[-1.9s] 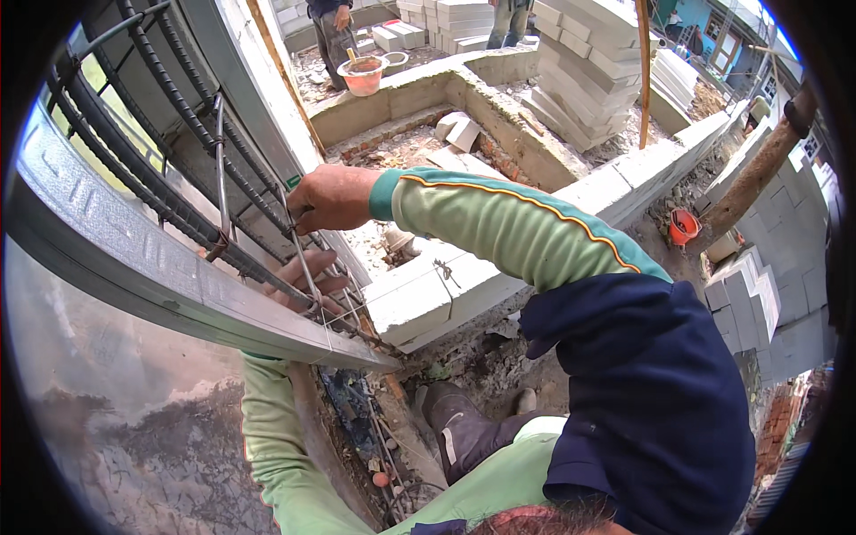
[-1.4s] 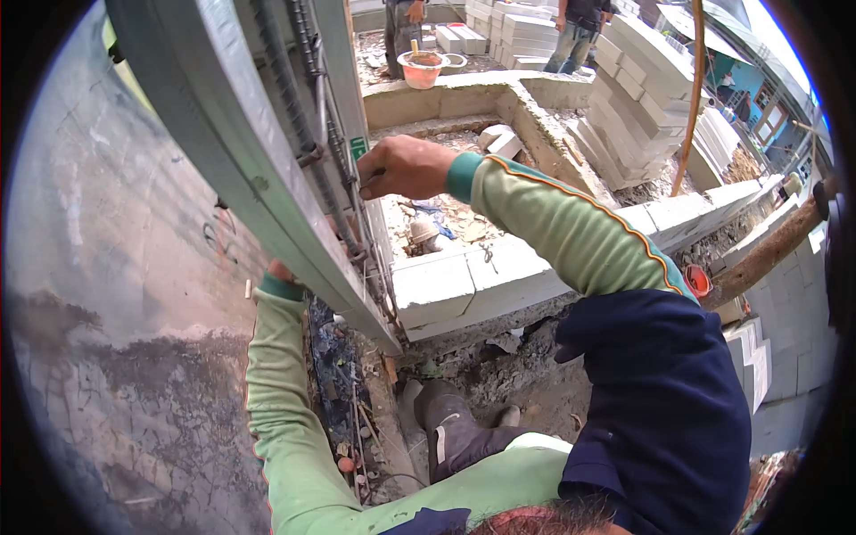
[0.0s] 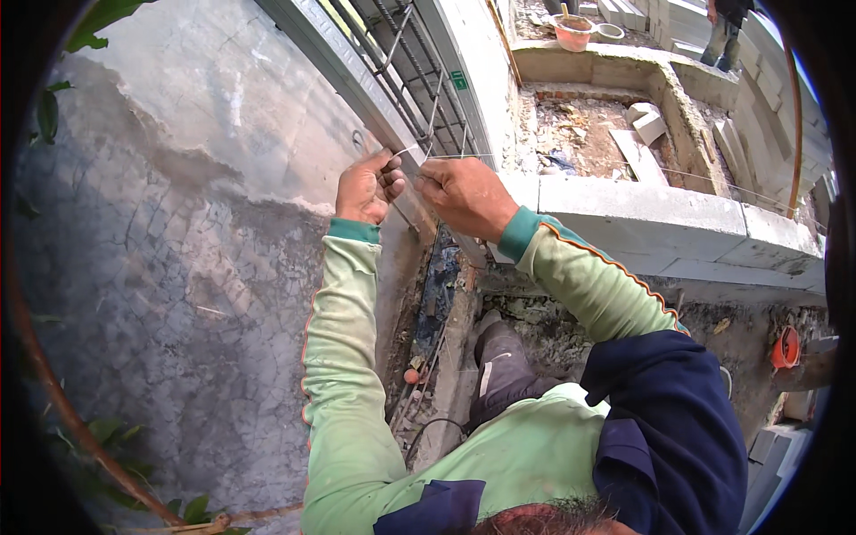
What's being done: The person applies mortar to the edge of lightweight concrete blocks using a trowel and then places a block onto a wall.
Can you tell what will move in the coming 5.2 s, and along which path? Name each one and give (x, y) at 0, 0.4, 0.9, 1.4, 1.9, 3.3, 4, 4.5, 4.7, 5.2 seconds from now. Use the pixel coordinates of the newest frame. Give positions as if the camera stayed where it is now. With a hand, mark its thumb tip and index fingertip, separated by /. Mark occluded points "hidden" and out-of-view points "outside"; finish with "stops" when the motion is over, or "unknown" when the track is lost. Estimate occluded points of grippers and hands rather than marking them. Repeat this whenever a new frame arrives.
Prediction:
left hand: (383, 152)/(387, 155) (402, 147)/(381, 149) (415, 134)/(389, 140) (412, 130)/(389, 139) (411, 130)/(388, 139) (406, 118)/(385, 125) stops
right hand: (424, 183)/(433, 185) (430, 94)/(434, 90) (417, 91)/(423, 82) (405, 91)/(398, 82) (405, 76)/(408, 66) (405, 46)/(400, 44) (385, 29)/(386, 31) (414, 57)/(405, 61) (384, 49)/(379, 54) (409, 43)/(397, 49)

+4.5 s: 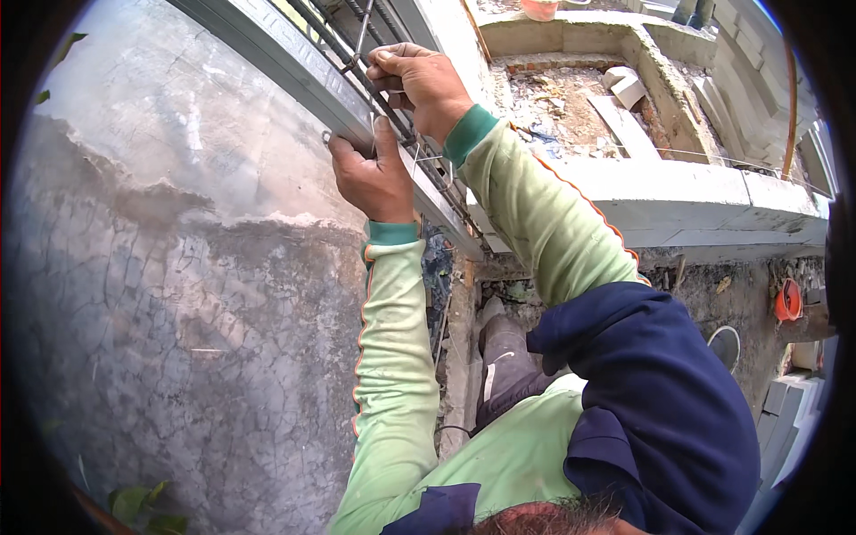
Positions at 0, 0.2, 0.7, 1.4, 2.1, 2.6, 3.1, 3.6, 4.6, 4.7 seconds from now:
thin white guide string: (425, 159) (425, 156) (430, 155) (424, 165) (434, 144) (434, 144) (434, 144) (642, 175) (659, 123) (660, 121)
left hand: (383, 118)/(358, 130) (381, 117)/(357, 130) (385, 115)/(359, 129) (371, 125)/(345, 135) (388, 212)/(354, 190) (457, 165)/(453, 158) (516, 143)/(522, 134) (647, 205)/(653, 175) (688, 147)/(690, 145) (690, 146)/(692, 144)
right hand: (381, 47)/(371, 53) (344, 42)/(338, 49) (373, 32)/(360, 40) (458, 93)/(432, 70) (641, 453)/(638, 454) (630, 434)/(630, 429) (641, 459)/(640, 459) (616, 454)/(616, 452) (613, 467)/(612, 465) (611, 468)/(610, 466)

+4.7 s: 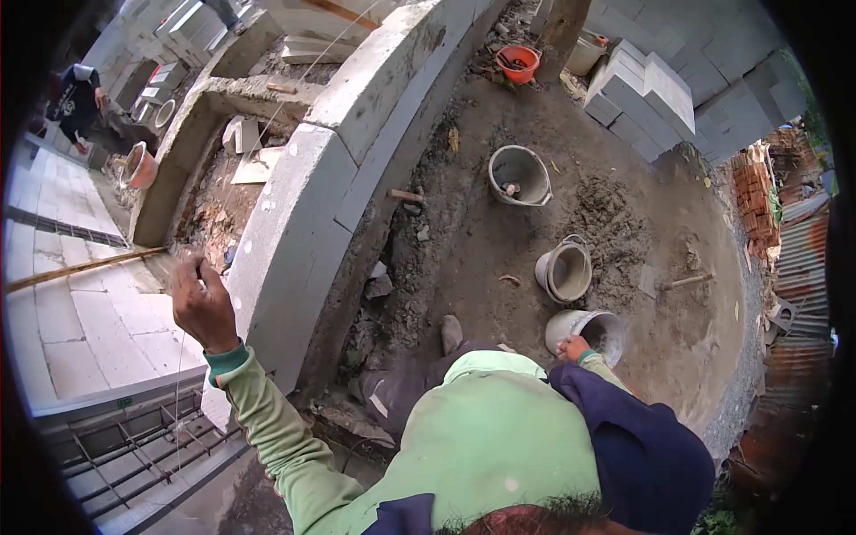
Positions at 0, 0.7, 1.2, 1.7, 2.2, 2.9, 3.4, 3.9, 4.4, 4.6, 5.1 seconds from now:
thin white guide string: (187, 263) (229, 254) (230, 241) (235, 261) (245, 223) (253, 212) (253, 218) (255, 217) (256, 214) stops
left hand: (201, 263)/(200, 260) (226, 237)/(228, 234) (229, 209)/(229, 211) (233, 229)/(233, 228) (231, 205)/(231, 204) (238, 199)/(238, 195) (238, 204)/(240, 203) (238, 202)/(238, 200) stops
right hand: (556, 344)/(556, 342) (533, 200)/(532, 196) (374, 78)/(368, 85) (351, 57)/(340, 65) (376, 72)/(372, 81) (518, 159)/(517, 161) (502, 161)/(500, 166) (508, 164)/(506, 165) (510, 163)/(510, 166) stops

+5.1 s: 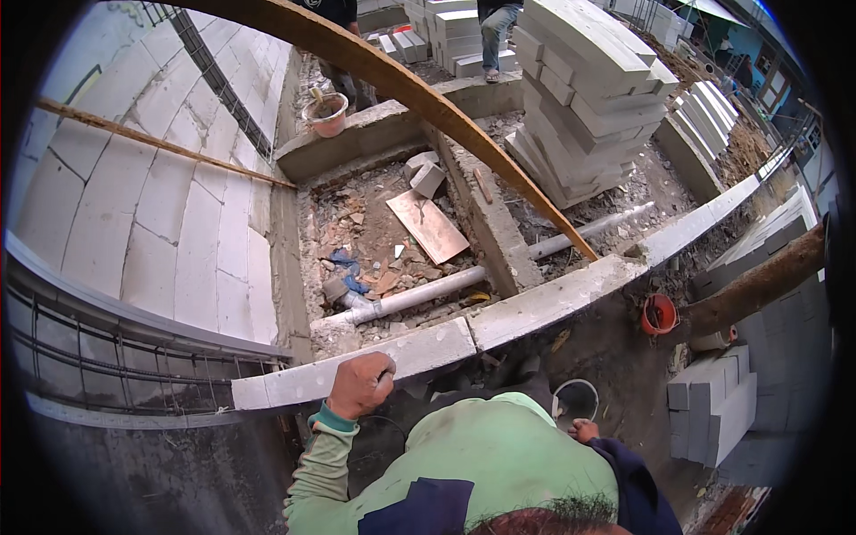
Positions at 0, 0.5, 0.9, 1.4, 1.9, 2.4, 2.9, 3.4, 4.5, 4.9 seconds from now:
thin white guide string: (391, 366) (390, 370) (390, 366) (390, 371) (388, 366) (379, 367) (381, 371) (386, 372) (263, 408) (468, 328)
left hand: (388, 375)/(389, 373) (387, 378)/(388, 374) (386, 376)/(388, 373) (388, 377)/(389, 375) (388, 372)/(389, 371) (381, 374)/(381, 371) (383, 377)/(382, 375) (386, 377)/(385, 374) (251, 412)/(251, 410) (245, 405)/(254, 406)
right hand: (573, 422)/(571, 420) (568, 423)/(566, 420) (566, 421)/(565, 421) (569, 422)/(568, 425) (571, 419)/(578, 413) (557, 421)/(562, 417) (554, 420)/(554, 421) (578, 373)/(576, 368) (652, 232)/(648, 228) (646, 251)/(641, 246)

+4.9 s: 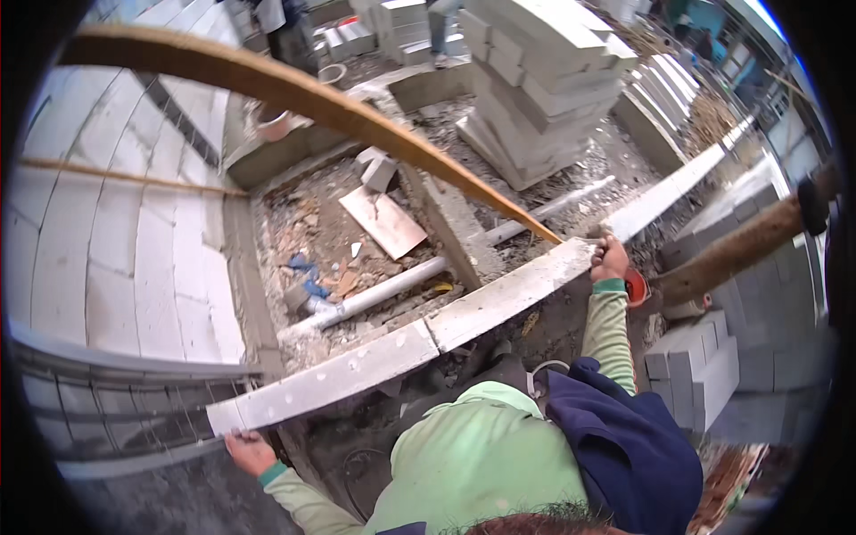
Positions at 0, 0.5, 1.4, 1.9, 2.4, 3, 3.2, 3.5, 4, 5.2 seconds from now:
thin white guide string: (428, 334) (608, 242) (357, 385) (341, 387) (349, 369) (343, 379) (344, 377) (348, 385) (351, 378) (354, 379)
left hand: (224, 433)/(233, 433) (281, 409)/(286, 413) (361, 395)/(360, 393) (340, 391)/(340, 391) (333, 381)/(328, 385) (345, 384)/(343, 384) (344, 383)/(344, 383) (348, 390)/(348, 390) (350, 382)/(351, 382) (353, 384)/(353, 384)
right hand: (610, 235)/(605, 230) (624, 232)/(618, 227) (624, 221)/(619, 216) (610, 269)/(605, 263) (475, 475)/(480, 472) (540, 372)/(544, 364) (530, 382)/(534, 378) (526, 432)/(530, 430) (537, 414)/(540, 411) (533, 411)/(533, 410)

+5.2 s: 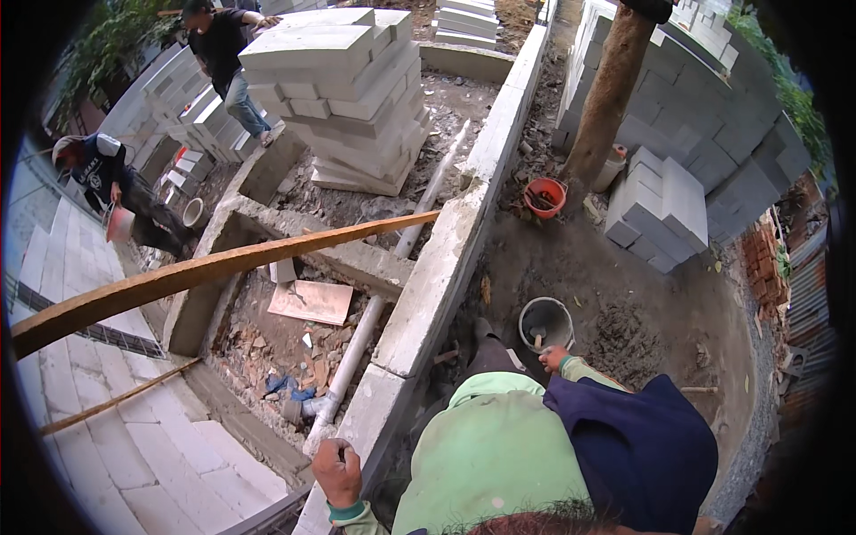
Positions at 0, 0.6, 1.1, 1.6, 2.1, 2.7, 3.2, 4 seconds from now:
thin white guide string: (344, 445) (345, 445) (336, 447) (343, 430) (327, 409) stops
left hand: (347, 449)/(347, 449) (348, 451)/(348, 451) (345, 462)/(325, 442) (352, 443)/(344, 431) (350, 446)/(316, 416) (456, 425)/(440, 411) (484, 426)/(471, 419) (522, 349)/(514, 347)
right hand: (539, 358)/(539, 357) (538, 360)/(539, 359) (538, 358)/(540, 358) (544, 366)/(545, 363) (555, 376)/(557, 380) (552, 350)/(552, 348) (566, 355)/(568, 353) (549, 327)/(549, 329)

